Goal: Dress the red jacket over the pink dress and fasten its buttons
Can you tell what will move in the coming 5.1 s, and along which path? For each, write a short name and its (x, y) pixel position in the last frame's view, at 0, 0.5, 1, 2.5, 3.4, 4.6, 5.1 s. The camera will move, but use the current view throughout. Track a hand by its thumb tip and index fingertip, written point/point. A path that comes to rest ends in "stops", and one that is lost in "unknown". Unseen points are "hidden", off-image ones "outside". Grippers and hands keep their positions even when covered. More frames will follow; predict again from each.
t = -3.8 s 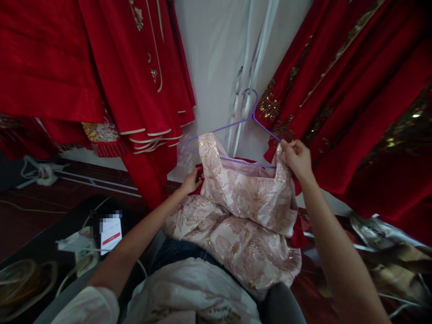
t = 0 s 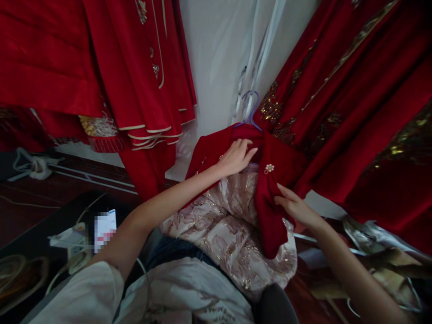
red jacket with flower buttons: (253, 162) (243, 161) (246, 165) (244, 172) (242, 175) stops
left hand: (254, 146)/(254, 142) (277, 133)/(274, 138) (256, 168)/(258, 174) (237, 149)/(239, 147) (242, 163)/(237, 155) (243, 164)/(242, 160) (239, 172)/(237, 165)
right hand: (270, 199)/(259, 185) (287, 187)/(282, 174) (259, 174)/(260, 165) (249, 162)/(248, 158) (249, 162)/(247, 157) (244, 161)/(245, 155) (243, 177)/(251, 164)

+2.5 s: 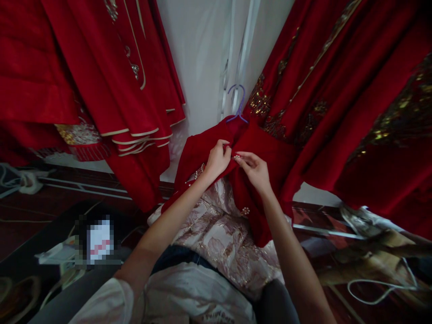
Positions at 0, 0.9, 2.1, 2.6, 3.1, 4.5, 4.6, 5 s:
red jacket with flower buttons: (235, 169) (233, 173) (234, 171) (231, 172) (231, 172) (226, 172) stops
left hand: (227, 147)/(228, 144) (232, 160)/(226, 153) (233, 161)/(232, 157) (230, 170)/(227, 163) (227, 174)/(229, 171) (205, 172)/(198, 164) (203, 172)/(198, 165) (207, 167)/(204, 167)
right hand: (238, 159)/(237, 155) (238, 159)/(237, 154) (234, 158)/(235, 152) (234, 175)/(242, 161) (228, 187)/(237, 175) (226, 185)/(231, 179) (227, 185)/(230, 179) (220, 168)/(219, 164)

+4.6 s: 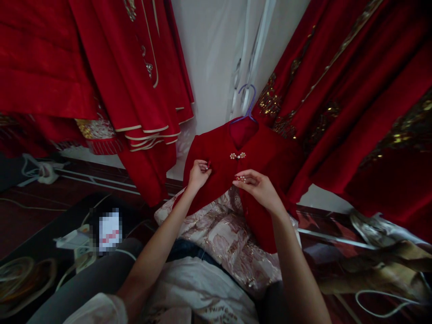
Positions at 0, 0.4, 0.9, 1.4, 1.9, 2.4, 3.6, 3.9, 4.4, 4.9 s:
left hand: (210, 169)/(205, 162) (214, 164)/(212, 164) (214, 164)/(212, 163) (211, 170)/(211, 163) (207, 193)/(206, 189) (216, 192)/(212, 187) (215, 192)/(215, 189) (207, 185)/(207, 180) (216, 197)/(218, 193) (218, 195)/(217, 193)
right hand: (235, 182)/(237, 177) (228, 166)/(227, 162) (216, 165)/(214, 162) (218, 167)/(215, 163) (227, 195)/(229, 187) (226, 192)/(231, 183) (220, 187)/(218, 186) (227, 186)/(225, 183) (228, 196)/(225, 193) (224, 196)/(223, 192)

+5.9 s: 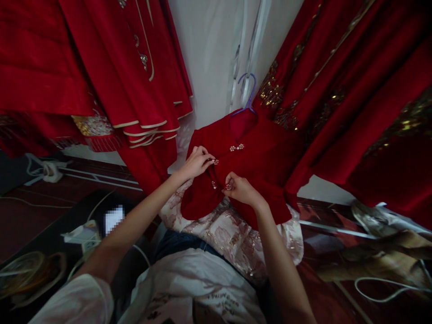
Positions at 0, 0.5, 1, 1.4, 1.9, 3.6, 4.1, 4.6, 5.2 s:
red jacket with flower buttons: (238, 167) (239, 165) (243, 168) (243, 167) (241, 167) (250, 130) (201, 165) stops
pink brocade dress: (231, 228) (231, 228) (231, 228) (231, 228) (231, 228) (237, 205) (239, 207) (239, 205) (236, 210)
left hand: (213, 162)/(215, 159) (216, 161)/(219, 162) (241, 150)/(241, 148) stops
right hand: (226, 191)/(227, 185) (224, 191)/(228, 184) (244, 203)/(247, 193) (245, 193)/(244, 187) (245, 192)/(244, 187) (292, 129)/(296, 133) (294, 134)/(292, 139) (301, 136)/(299, 139) (297, 168)/(295, 170)

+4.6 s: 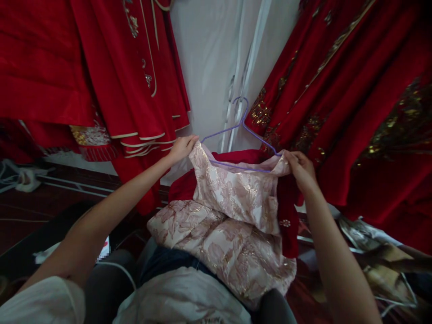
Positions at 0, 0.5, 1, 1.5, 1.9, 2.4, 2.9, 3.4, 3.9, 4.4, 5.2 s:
red jacket with flower buttons: (240, 157) (240, 157) (240, 157) (240, 157) (240, 157) (240, 157) (240, 157) (240, 157) (240, 157) (188, 188) (183, 165)
pink brocade dress: (233, 218) (230, 223) (235, 228) (235, 231) (235, 229) (235, 228) (237, 226) (233, 221) stops
left hand: (198, 138)/(195, 147) (201, 171)/(198, 173) (244, 190)/(239, 188) (241, 187)/(238, 189) (241, 187)/(237, 189) (249, 191)/(239, 190) (221, 166)/(218, 168) (185, 158)/(187, 164) (206, 140)/(207, 142) (191, 182)/(191, 177) (195, 131)/(191, 133)
right hand: (288, 153)/(287, 156) (285, 183)/(284, 184) (311, 172)/(312, 175) unknown

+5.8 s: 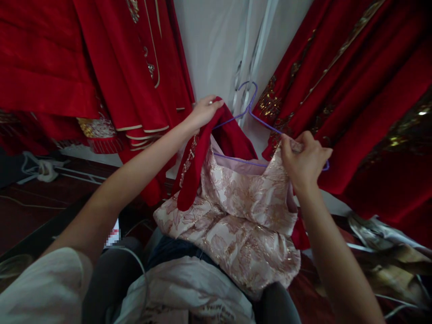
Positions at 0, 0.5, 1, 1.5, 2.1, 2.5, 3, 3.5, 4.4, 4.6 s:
red jacket with flower buttons: (203, 141) (214, 168) (209, 165) (228, 149) (238, 147) (242, 147) (237, 149) (236, 161) (238, 150) (237, 148)
pink brocade dress: (238, 214) (238, 214) (226, 213) (233, 212) (229, 220) stops
left hand: (223, 105)/(221, 111) (230, 128)/(223, 127) (226, 126)/(214, 137) (227, 133)/(214, 135) (228, 133)/(216, 138) (232, 133)/(219, 142) (222, 139)/(213, 141) (220, 138)/(210, 139) (214, 139)/(213, 133) (221, 146)/(217, 130)
right hand: (285, 138)/(291, 146) (268, 134)/(275, 139) unknown

